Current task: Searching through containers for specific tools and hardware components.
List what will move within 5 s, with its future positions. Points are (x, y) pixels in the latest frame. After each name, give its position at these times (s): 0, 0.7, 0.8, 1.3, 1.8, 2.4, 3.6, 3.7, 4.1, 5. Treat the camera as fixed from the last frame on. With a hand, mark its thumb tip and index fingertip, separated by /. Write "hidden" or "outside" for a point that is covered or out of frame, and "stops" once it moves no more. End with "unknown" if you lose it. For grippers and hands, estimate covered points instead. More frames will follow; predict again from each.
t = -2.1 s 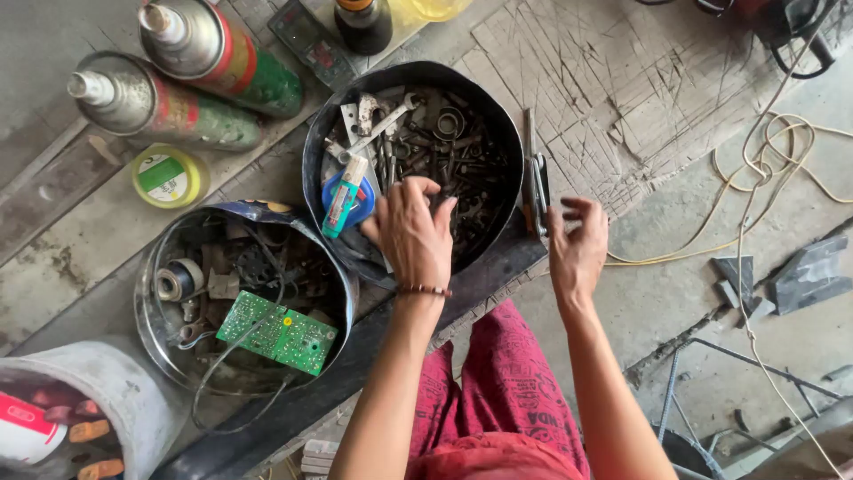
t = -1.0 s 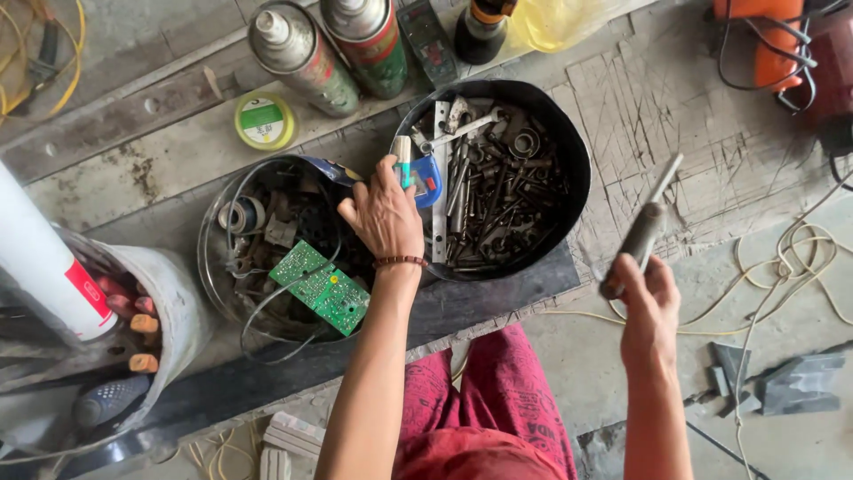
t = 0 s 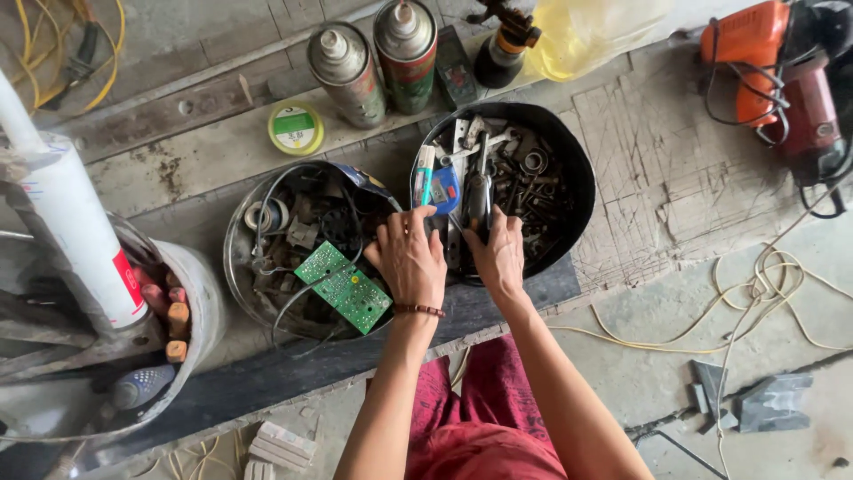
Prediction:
metal hand tools with orange-gray handle: (478, 193) (478, 211) (478, 211) (478, 211) hidden hidden hidden hidden hidden hidden
left hand: (437, 234)/(427, 209) (441, 258)/(431, 238) (440, 263)/(425, 247) (360, 326)/(332, 304) (354, 381)/(313, 377) outside outside outside outside outside
right hand: (469, 234)/(497, 205) (496, 262)/(502, 252) (497, 257)/(507, 258) (416, 292)/(427, 285) (399, 344)/(396, 327) outside outside outside outside outside

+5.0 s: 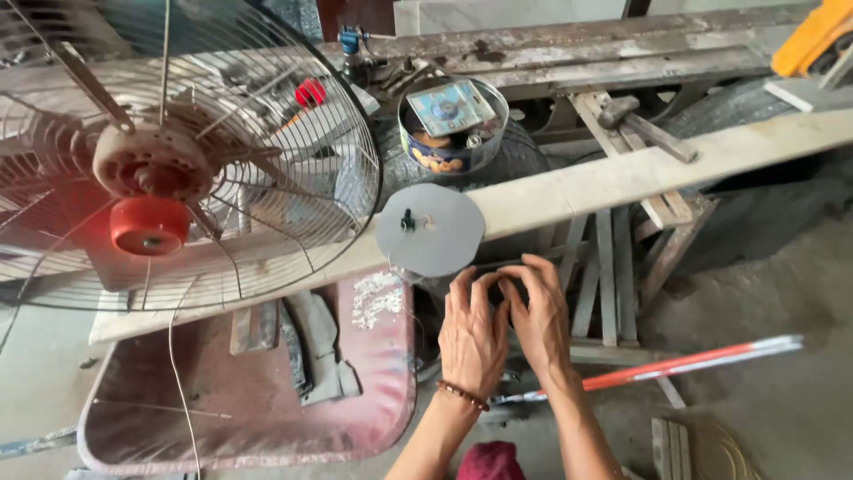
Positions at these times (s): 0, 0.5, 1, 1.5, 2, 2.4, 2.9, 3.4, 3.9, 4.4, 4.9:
round printed cookie tin: (453, 127) (453, 127) (453, 127) (447, 155) (447, 167) (450, 165) (457, 169) stops
blue cutting disc package: (450, 107) (450, 107) (450, 107) (450, 107) (450, 107) (450, 107) (450, 107) (450, 107) (450, 107) (450, 107) (465, 116)
left hand: (505, 303)/(494, 273) (493, 223)/(486, 197) (468, 137)/(459, 121) (454, 160)/(423, 141) (456, 148)/(413, 128) (461, 150)/(417, 142) (438, 144)/(423, 143) (440, 128)/(423, 131) (434, 135)/(426, 135) (426, 153)/(409, 167) (433, 147)/(412, 162)
right hand: (506, 280)/(509, 268) (496, 222)/(499, 210) (508, 138)/(519, 121) (491, 111)/(511, 91) (502, 131)/(512, 122) (502, 136)/(507, 116) (503, 156)/(513, 137) (499, 150)/(515, 145) (512, 124)/(506, 119) (509, 101)/(503, 109) (494, 116)/(499, 119)

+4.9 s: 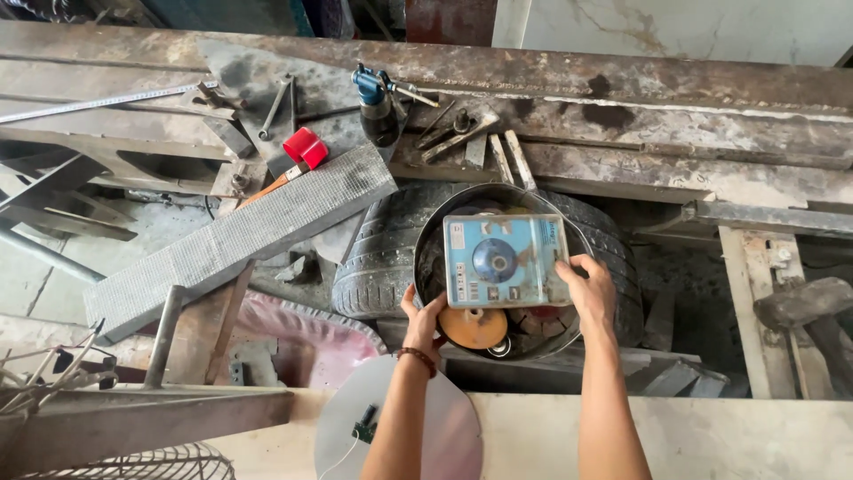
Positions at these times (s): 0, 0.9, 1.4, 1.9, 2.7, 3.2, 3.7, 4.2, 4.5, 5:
round printed cookie tin: (503, 271) (503, 271) (504, 271) (504, 273) (517, 283) (537, 341) outside outside outside outside
blue cutting disc package: (507, 260) (514, 267) (516, 273) (513, 278) (543, 295) (583, 352) outside outside outside outside
left hand: (443, 293)/(414, 287) (475, 325)/(405, 282) (442, 306)/(410, 271) (435, 281)/(411, 286) (473, 298)/(418, 291) (491, 413)/(410, 378) unknown
right hand: (559, 264)/(568, 264) (574, 261)/(572, 257) (575, 265)/(573, 262) (571, 263)/(572, 262) (594, 280)/(588, 277) (650, 338)/(639, 333) outside outside outside outside

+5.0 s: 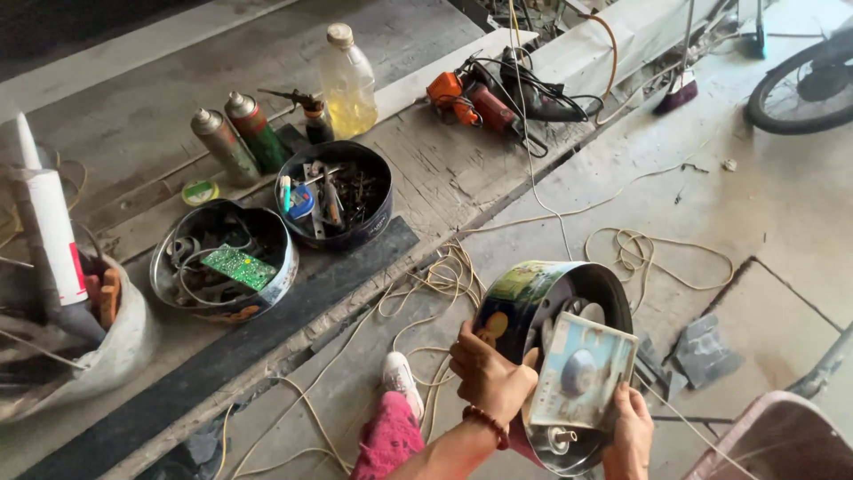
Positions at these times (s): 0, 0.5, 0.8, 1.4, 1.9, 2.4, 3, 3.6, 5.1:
round printed cookie tin: (560, 360) (492, 184) (460, 163) (448, 162) (441, 160) stops
blue cutting disc package: (581, 372) (494, 173) (469, 157) (455, 163) (455, 170) (450, 144) (464, 147) (453, 152) (432, 190)
left hand: (533, 355)/(468, 322) (453, 248)/(446, 250) (431, 219)/(425, 222) (432, 208)/(419, 212) (430, 200)/(391, 198) (415, 208)/(396, 198) (406, 209)/(394, 197) (399, 229)/(386, 220) (423, 228)/(404, 217)
right hand: (625, 385)/(614, 385) (544, 143)/(555, 147) (510, 133)/(515, 140) (481, 136)/(486, 144) (481, 155)/(491, 153) (471, 129)/(479, 127) (483, 137)/(490, 135) (466, 154)/(479, 149) (480, 191)/(489, 191)

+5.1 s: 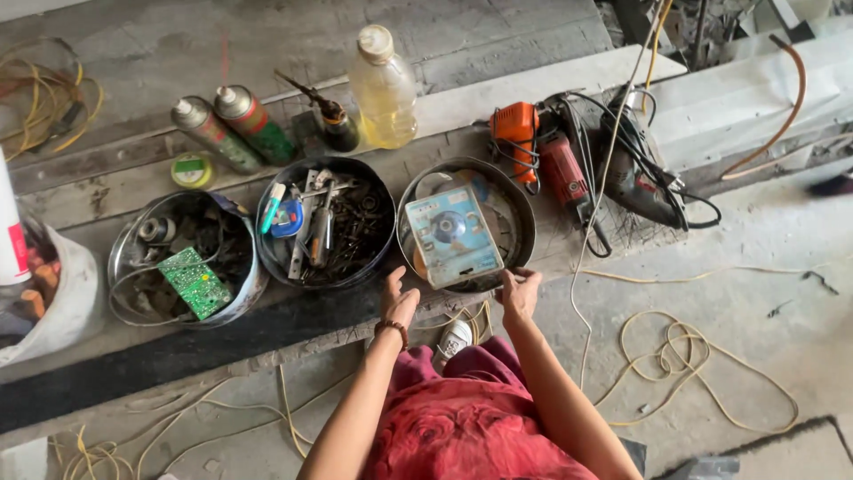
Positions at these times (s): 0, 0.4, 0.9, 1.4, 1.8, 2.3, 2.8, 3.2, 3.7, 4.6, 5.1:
round printed cookie tin: (467, 224) (467, 224) (468, 218) (473, 205) stops
blue cutting disc package: (453, 236) (453, 236) (453, 236) (464, 224) (467, 224) (444, 208) (371, 228) (334, 219) (328, 204) stops
stack of brown grinding discs: (455, 190) (455, 190) (455, 190) (455, 190) (455, 190) (455, 190) (455, 190) (455, 190) (455, 190) (481, 204) (467, 207)
left hand: (416, 291)/(403, 266) (422, 294)/(399, 271) (438, 284)/(411, 266) (442, 262)/(405, 244) (428, 281)/(401, 258) (394, 242)/(403, 241) (337, 230)/(323, 222) (306, 213)/(302, 211) (343, 200)/(326, 165) (444, 178)/(439, 147) (437, 176)/(438, 155)
right hand: (502, 271)/(516, 270) (510, 271)/(531, 266) (519, 259)/(530, 253) (499, 230)/(516, 211) (487, 225)/(504, 217) (465, 210)/(470, 203) (387, 257)/(393, 237) (363, 228)/(363, 212) (375, 226)/(373, 203) (479, 210)/(507, 180) (474, 206)/(494, 188)

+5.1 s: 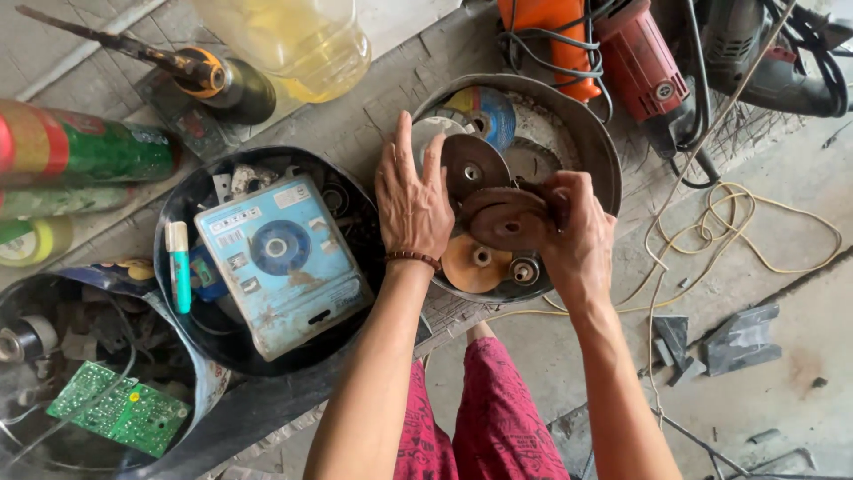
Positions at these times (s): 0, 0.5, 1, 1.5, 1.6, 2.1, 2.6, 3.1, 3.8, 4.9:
stack of brown grinding discs: (508, 219) (492, 209) (487, 217) (525, 216) (545, 207) (505, 228) (309, 282) (314, 277) (325, 268) (325, 268)
left hand: (441, 170)/(435, 133) (430, 170)/(436, 170) (445, 183)/(453, 194) (434, 182)/(447, 149) (431, 182)/(445, 146) (388, 178)/(403, 148) (279, 284)/(247, 260) (297, 281)/(245, 249) (475, 212)/(445, 165) (471, 208)/(441, 161)
right hand: (523, 220)/(554, 183) (512, 236)/(521, 196) (489, 237)/(500, 194) (526, 219)/(542, 192) (546, 211)/(563, 190) (523, 226)/(521, 203) (350, 274)/(362, 234) (471, 266)/(490, 226) (519, 185)/(572, 156) (552, 184)/(569, 166)

